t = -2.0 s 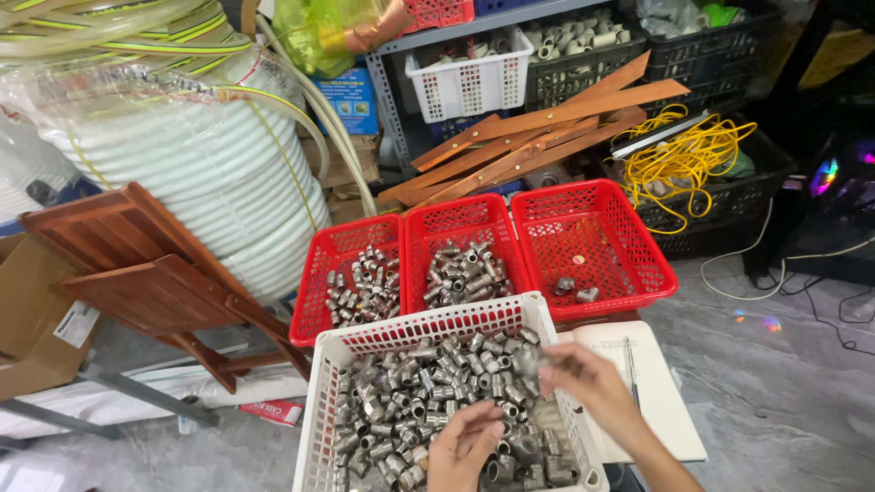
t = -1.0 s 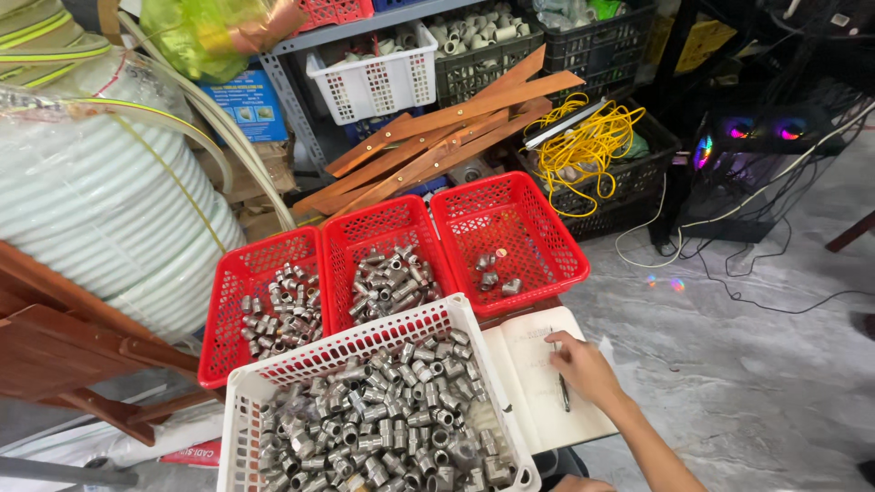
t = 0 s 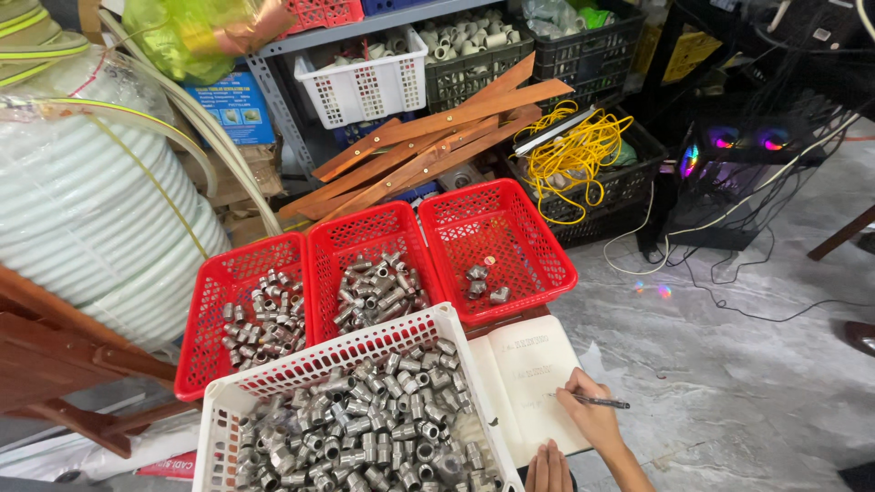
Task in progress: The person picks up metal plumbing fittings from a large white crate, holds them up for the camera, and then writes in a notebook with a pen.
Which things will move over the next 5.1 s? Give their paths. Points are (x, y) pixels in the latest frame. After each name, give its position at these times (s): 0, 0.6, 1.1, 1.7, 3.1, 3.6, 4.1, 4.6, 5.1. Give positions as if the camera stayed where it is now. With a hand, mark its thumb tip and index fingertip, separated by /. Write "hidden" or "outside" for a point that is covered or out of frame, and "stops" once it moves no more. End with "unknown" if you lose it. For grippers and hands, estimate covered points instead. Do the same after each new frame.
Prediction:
black and silver pen: (596, 400) (594, 401) (553, 402) (549, 405) (540, 408) stops
metal fitting in clear plastic bag: hidden hidden hidden (450, 460) (420, 456) (421, 459) (417, 470) (423, 456) (419, 453)
left hand: (568, 461)/(565, 456) (568, 468)/(563, 452) (566, 482)/(567, 466) (451, 483)/(453, 457) (430, 480)/(409, 440) (414, 489)/(404, 455) (410, 486)/(401, 466) (422, 490)/(404, 453) (419, 490)/(402, 445)
right hand: (561, 394)/(579, 403) (564, 397)/(581, 403) (564, 387)/(547, 370) (561, 380)/(553, 364) (449, 461)/(429, 434) (450, 474)/(437, 422) (440, 489)/(429, 456) (449, 464)/(444, 427) (441, 477)/(443, 451)

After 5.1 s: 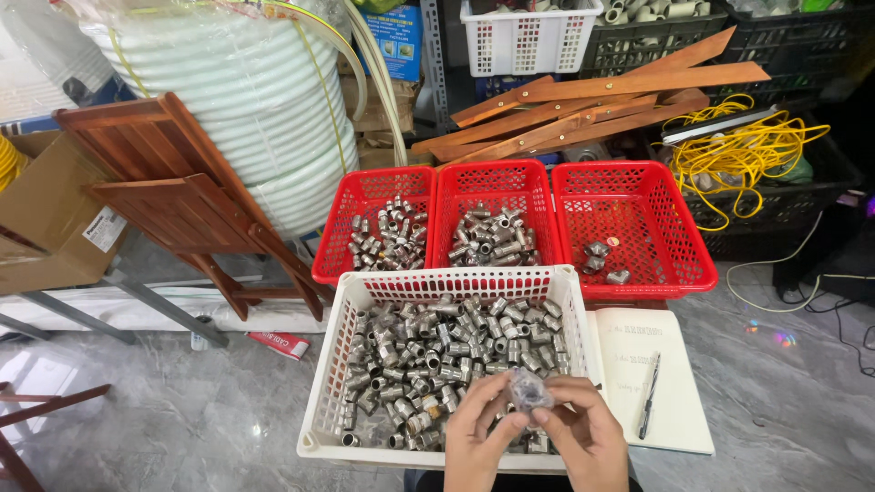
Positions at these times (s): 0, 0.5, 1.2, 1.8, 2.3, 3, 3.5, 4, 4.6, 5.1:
black and silver pen: (649, 395) (649, 395) (649, 395) (649, 395) (649, 395) (649, 395) (725, 385) (726, 405) (707, 407) (709, 401)
metal fitting in clear plastic bag: (528, 391) (512, 394) (526, 403) (527, 401) (621, 263) (630, 264) stops
left hand: (528, 420)/(515, 378) (518, 420)/(502, 380) (520, 423)/(513, 385) (518, 411)/(519, 392) (553, 445)/(557, 422) outside (656, 485)/(651, 455) (642, 485)/(643, 461) (639, 483)/(642, 461) (649, 491)/(651, 474)
right hand: (544, 420)/(550, 398) (539, 416)/(541, 379) (548, 430)/(543, 394) (550, 426)/(540, 391) (625, 273)/(636, 260) (655, 357)/(661, 346) (687, 382)/(675, 362) (660, 384)/(672, 402) (655, 394)/(680, 415) (667, 378)/(674, 385)

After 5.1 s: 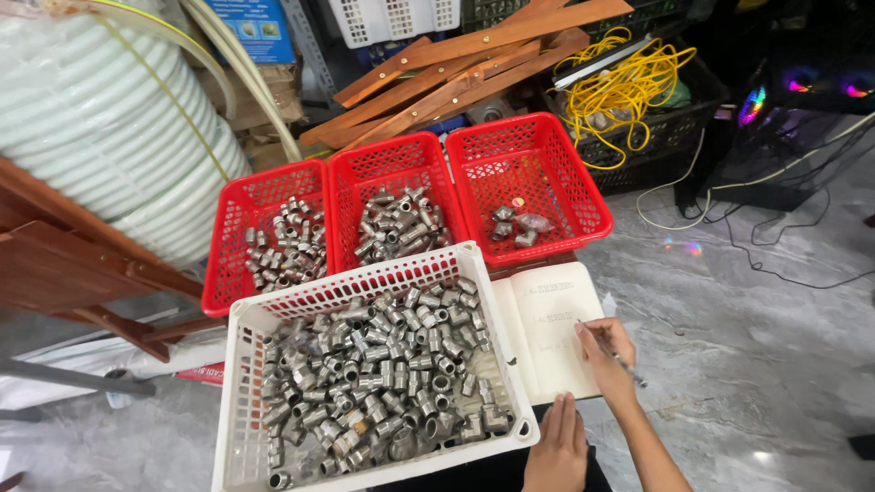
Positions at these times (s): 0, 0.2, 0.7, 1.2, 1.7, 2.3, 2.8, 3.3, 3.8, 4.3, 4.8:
black and silver pen: (611, 354) (583, 354) (565, 351) stops
large metal elbow fitting: hidden hidden (445, 420) (436, 399) (400, 389) (407, 389) (404, 397) (418, 401) (413, 413) (421, 404) (420, 405)
left hand: (582, 440)/(582, 423) (615, 491)/(622, 469) (444, 444)/(438, 424) (433, 421)/(428, 396) (408, 409)/(384, 382) (414, 410)/(394, 389) (407, 418)/(389, 395) (411, 423)/(397, 391) (413, 426)/(400, 394) (426, 431)/(412, 401) (404, 429)/(422, 413)
right hand: (583, 329)/(590, 334) (596, 340)/(579, 321) (592, 336)/(577, 316) (578, 329)/(575, 313) (418, 376)/(398, 367) (418, 375)/(401, 369) (425, 392)/(409, 357) (430, 427)/(428, 380) (422, 435)/(419, 406) (436, 429)/(431, 395) (449, 412)/(428, 391)

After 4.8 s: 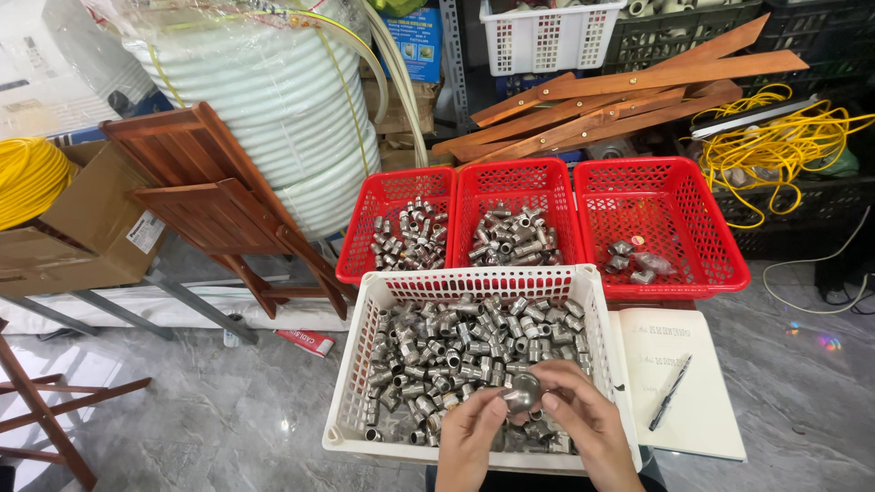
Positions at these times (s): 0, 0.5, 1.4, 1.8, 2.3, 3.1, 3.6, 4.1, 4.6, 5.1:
black and silver pen: (670, 392) (670, 392) (670, 392) (670, 392) (670, 392) (693, 401) (754, 388) (744, 402) (738, 398) (683, 396)
large metal elbow fitting: (522, 392) (526, 388) (525, 401) (553, 387) (650, 261) (616, 276) stops
left hand: (507, 407)/(522, 401) (516, 402)/(528, 402) (517, 409)/(513, 383) (538, 415)/(533, 388) (569, 439)/(565, 419) outside/(702, 489) (691, 483)/(686, 465) (689, 483)/(684, 468) outside/(692, 483) (526, 420)/(521, 390)
right hand: (551, 404)/(534, 380) (552, 394)/(539, 379) (540, 422)/(528, 394) (561, 397)/(558, 376) (659, 260)/(666, 248) (689, 375)/(677, 366) (689, 385)/(691, 387) (689, 397)/(714, 410) (702, 380)/(703, 379) (703, 396)/(679, 365)

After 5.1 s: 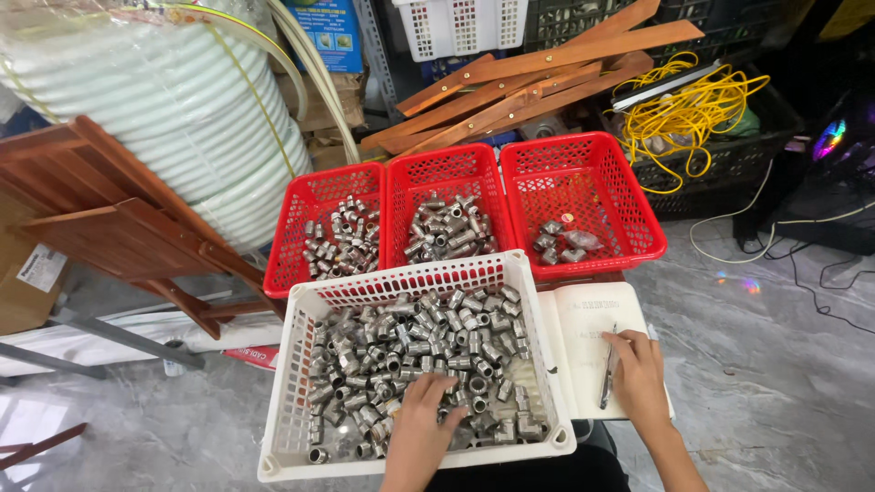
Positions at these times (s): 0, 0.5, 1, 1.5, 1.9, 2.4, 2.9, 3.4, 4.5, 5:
straight threaded metal fitting: hidden (466, 396) (471, 388) (463, 402) (468, 410) (465, 400) (461, 415) (467, 399) (469, 413) (469, 412)
left hand: (467, 415)/(459, 385) (470, 416)/(459, 387) (474, 415)/(462, 386) (464, 419)/(458, 394) (467, 423)/(463, 405) (461, 420)/(453, 396) (457, 427)/(460, 404) (462, 421)/(453, 395) (455, 410)/(469, 392) (454, 407)/(476, 398)
right hand: (634, 362)/(609, 335) (609, 361)/(608, 341) (487, 405)/(477, 392) (484, 406)/(462, 383) (486, 408)/(464, 385) (482, 421)/(484, 383) (462, 437)/(464, 405) (490, 406)/(479, 378) (489, 423)/(494, 434) (488, 422)/(491, 424)

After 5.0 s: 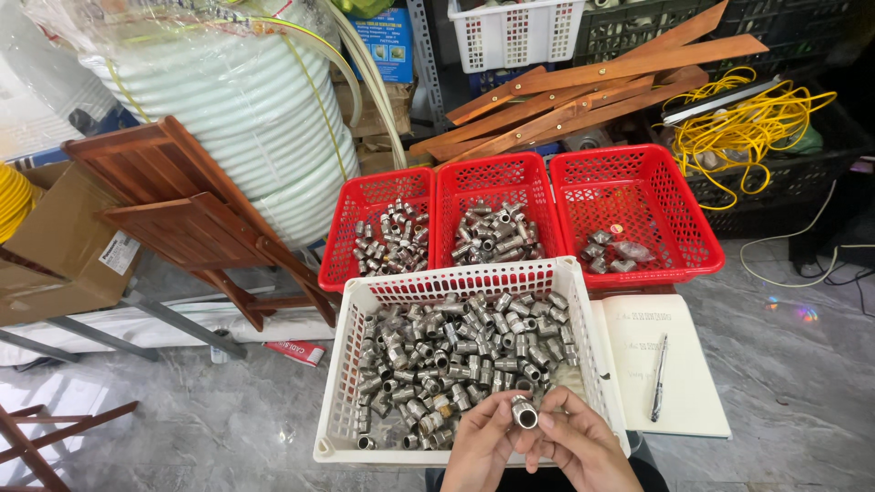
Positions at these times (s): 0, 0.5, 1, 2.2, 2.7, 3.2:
black and silver pen: (659, 379) (659, 379) (659, 379) (659, 379) (659, 379) (711, 362)
straight threaded metal fitting: (524, 413) (515, 408) (526, 415) (351, 243) hidden hidden
left hand: (508, 407)/(528, 400) (526, 423)/(515, 398) (539, 429)/(529, 408) (357, 251)/(358, 244) (508, 374)/(512, 357) (681, 479)/(689, 484)
right hand: (545, 422)/(547, 425) (541, 413)/(526, 402) (544, 417)/(521, 398) (598, 417)/(591, 399) (662, 372)/(670, 351) (715, 373)/(706, 349)

